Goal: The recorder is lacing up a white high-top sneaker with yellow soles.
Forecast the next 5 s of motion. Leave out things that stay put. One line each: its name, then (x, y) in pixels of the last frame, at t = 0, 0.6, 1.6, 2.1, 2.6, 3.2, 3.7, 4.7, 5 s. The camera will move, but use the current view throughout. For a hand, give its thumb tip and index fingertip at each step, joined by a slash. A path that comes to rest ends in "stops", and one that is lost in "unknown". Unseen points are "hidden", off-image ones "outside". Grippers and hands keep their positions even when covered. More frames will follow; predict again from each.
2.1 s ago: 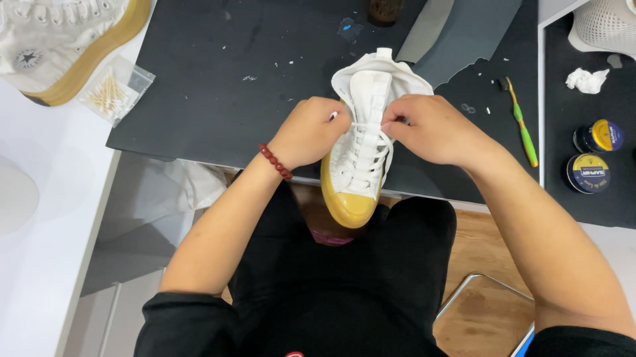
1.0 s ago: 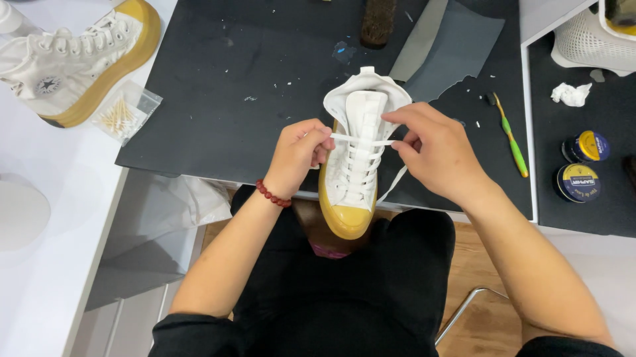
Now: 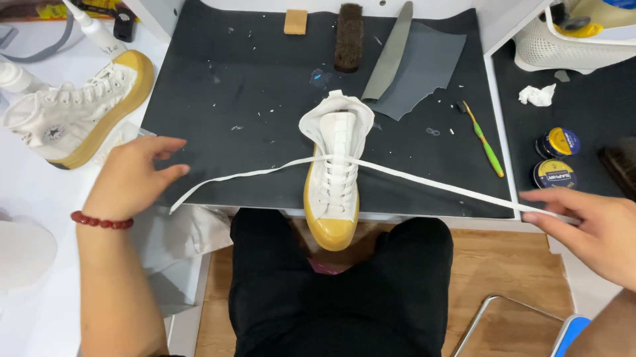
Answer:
white shoelace: (338, 167) (347, 177) (341, 167) (352, 171) (341, 161) (338, 158) (332, 156) (346, 161) (338, 162)
left hand: (182, 175)/(185, 148) (353, 155)/(363, 133) (391, 260)/(388, 253) (354, 151)/(356, 147) (284, 124)/(285, 121) (219, 111)/(218, 110) (113, 134)/(111, 121) (304, 168)/(305, 149) (295, 171)/(298, 168)
right hand: (531, 219)/(528, 198) (616, 281)/(611, 274) (376, 156)/(377, 152) (366, 148)/(367, 143) (395, 155)/(391, 157) (379, 155)/(377, 150) (341, 160)/(365, 137) (471, 168)/(477, 151) (364, 153)/(360, 135)

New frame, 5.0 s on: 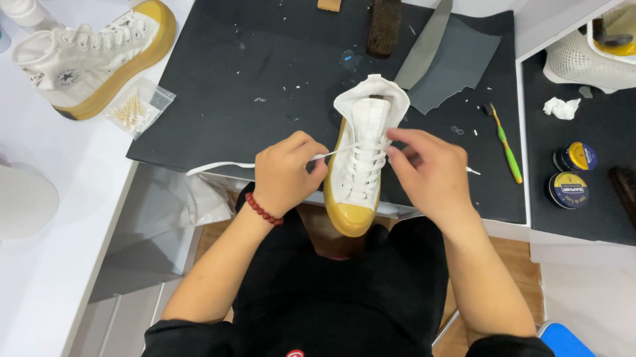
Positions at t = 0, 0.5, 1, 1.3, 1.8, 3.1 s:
white shoelace: (366, 155) (362, 157) (378, 156) (381, 155) (378, 157) (370, 155)
left hand: (318, 158)/(322, 155) (294, 230)/(297, 225) (184, 193)/(186, 181) (157, 188)/(160, 171) (344, 174)/(355, 165) (352, 136)/(350, 136)
right hand: (395, 149)/(394, 130) (374, 131)/(367, 103) (387, 132)/(383, 122) (388, 133)/(384, 123) (384, 128)/(383, 128) (371, 130)/(365, 122)

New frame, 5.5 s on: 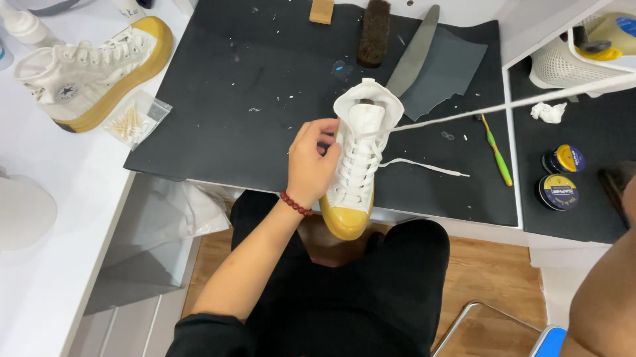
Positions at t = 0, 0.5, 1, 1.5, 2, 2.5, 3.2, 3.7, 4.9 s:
white shoelace: hidden (370, 163) (362, 155) (368, 149) (374, 167) (367, 160) (362, 161) (364, 158) (368, 158)
left hand: (335, 144)/(337, 124) (331, 169)/(344, 165) (199, 106)/(244, 123) (219, 68)/(242, 91) outside (346, 71)/(379, 40) (343, 140)/(347, 131) (205, 38)/(199, 34) (200, 166)/(210, 181)

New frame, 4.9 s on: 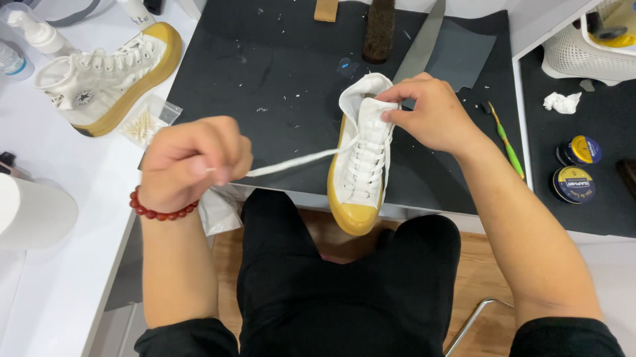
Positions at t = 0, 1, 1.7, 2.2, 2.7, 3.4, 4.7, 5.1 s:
left hand: (199, 167)/(210, 181) (369, 137)/(371, 132) (376, 139)/(366, 125) (371, 136)/(363, 127) (367, 141)/(364, 124) (350, 141)/(354, 135) (362, 129)/(360, 135) (350, 130)/(359, 120)
right hand: (385, 116)/(380, 100) (385, 118)/(379, 100) (383, 117)/(380, 99) (384, 149)/(387, 140) (400, 148)/(407, 143) (549, 185)/(555, 186) (406, 134)/(405, 142) (456, 160)/(455, 170)

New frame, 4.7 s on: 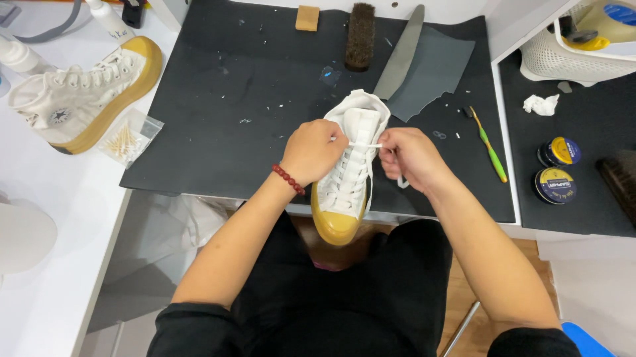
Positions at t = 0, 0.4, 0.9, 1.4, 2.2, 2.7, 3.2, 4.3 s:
left hand: (343, 139)/(341, 144) (330, 141)/(339, 131) (340, 122)/(351, 112) (389, 291)/(384, 281) (463, 278)/(462, 266) (345, 126)/(355, 90) (367, 129)/(365, 100) (360, 138)/(370, 105)
right hand: (387, 142)/(386, 150) (436, 166)/(435, 176) (531, 211)/(516, 196) (410, 213)/(405, 200) (541, 173)/(535, 169) outside (584, 135)/(587, 141) (367, 162)/(366, 155)

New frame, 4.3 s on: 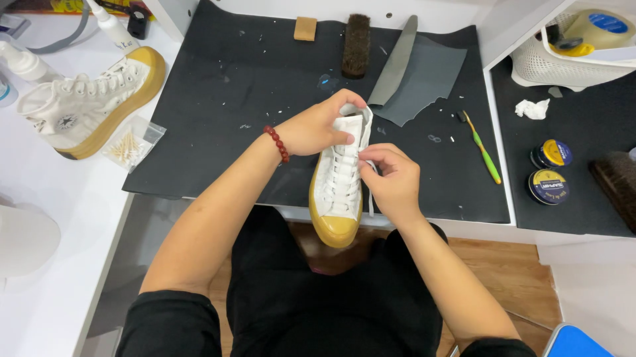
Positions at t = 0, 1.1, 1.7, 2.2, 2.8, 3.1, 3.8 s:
left hand: (353, 141)/(362, 109) (341, 145)/(351, 113) (333, 156)/(334, 147) (307, 146)/(303, 139) (315, 170)/(312, 150) (312, 163)/(308, 158) (193, 190)/(191, 191)
right hand: (360, 164)/(359, 157) (355, 157)/(367, 127) (352, 153)/(359, 131) (371, 158)/(373, 127) (369, 167)/(352, 137) (375, 170)/(343, 142) (371, 162)/(355, 139)

